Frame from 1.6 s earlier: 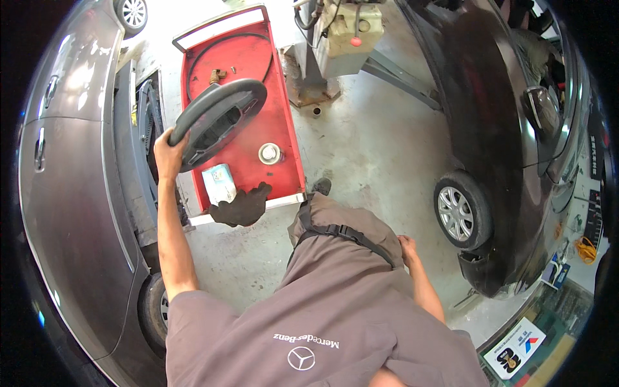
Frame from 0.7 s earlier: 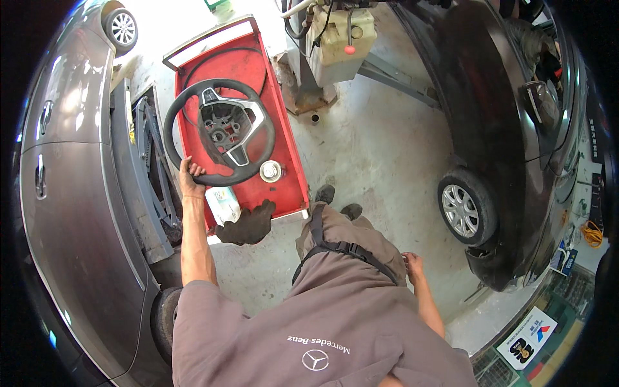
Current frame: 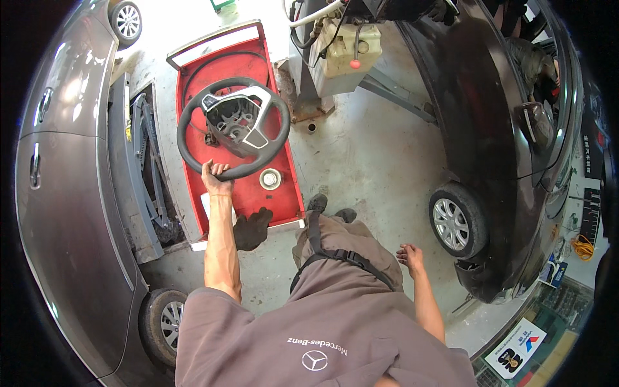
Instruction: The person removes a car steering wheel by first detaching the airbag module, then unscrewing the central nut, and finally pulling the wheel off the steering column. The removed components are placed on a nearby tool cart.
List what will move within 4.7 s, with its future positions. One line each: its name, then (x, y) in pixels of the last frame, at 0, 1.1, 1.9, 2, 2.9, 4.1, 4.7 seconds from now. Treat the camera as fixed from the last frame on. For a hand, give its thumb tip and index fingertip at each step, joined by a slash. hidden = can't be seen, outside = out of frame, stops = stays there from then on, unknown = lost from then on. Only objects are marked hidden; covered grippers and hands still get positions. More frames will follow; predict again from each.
black steering wheel with silver trim: (234, 125) (295, 124) hidden hidden hidden hidden hidden
left hand: (210, 159)/(209, 169) (352, 99)/(355, 93) (436, 45)/(438, 48) (437, 32)/(439, 36) (459, 14)/(460, 17) (501, 38)/(499, 37) (501, 42)/(499, 42)
right hand: (405, 245)/(401, 246) (423, 199)/(419, 201) (486, 52)/(483, 52) (500, 43)/(497, 43) (499, 50)/(501, 56) (498, 41)/(500, 45) (498, 36)/(499, 40)

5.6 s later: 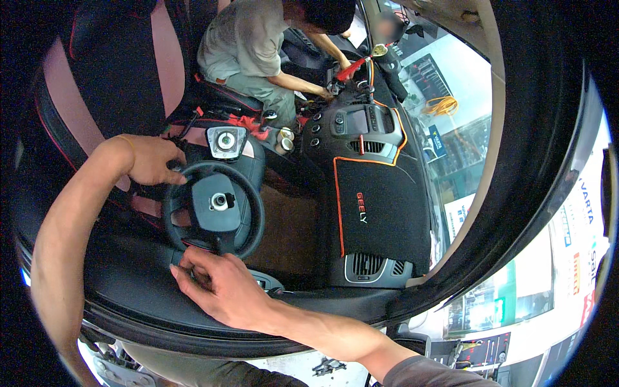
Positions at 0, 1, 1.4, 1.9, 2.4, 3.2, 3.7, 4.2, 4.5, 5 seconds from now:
left hand: (184, 184)/(181, 169) (184, 185)/(180, 170) (183, 185)/(180, 170) (184, 184)/(180, 169) (183, 185)/(179, 172) (184, 181)/(178, 169) (184, 183)/(178, 171) (177, 174)/(173, 157) (177, 167)/(173, 148) (183, 178)/(177, 160)

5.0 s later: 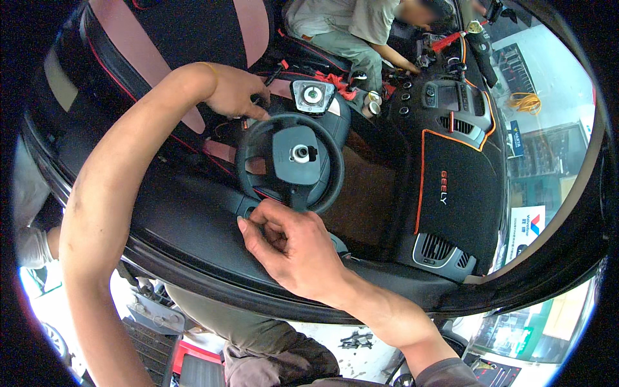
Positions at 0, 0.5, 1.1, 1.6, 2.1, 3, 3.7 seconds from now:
left hand: (266, 122)/(260, 105) (262, 124)/(256, 116) (255, 120)/(253, 105) (359, 144)/(358, 123) (337, 168)/(329, 156) (334, 170)/(326, 159) (328, 185)/(327, 164)
right hand: (243, 229)/(258, 233) (245, 226)/(259, 232) (249, 209)/(261, 212) (286, 186)/(298, 198) stops

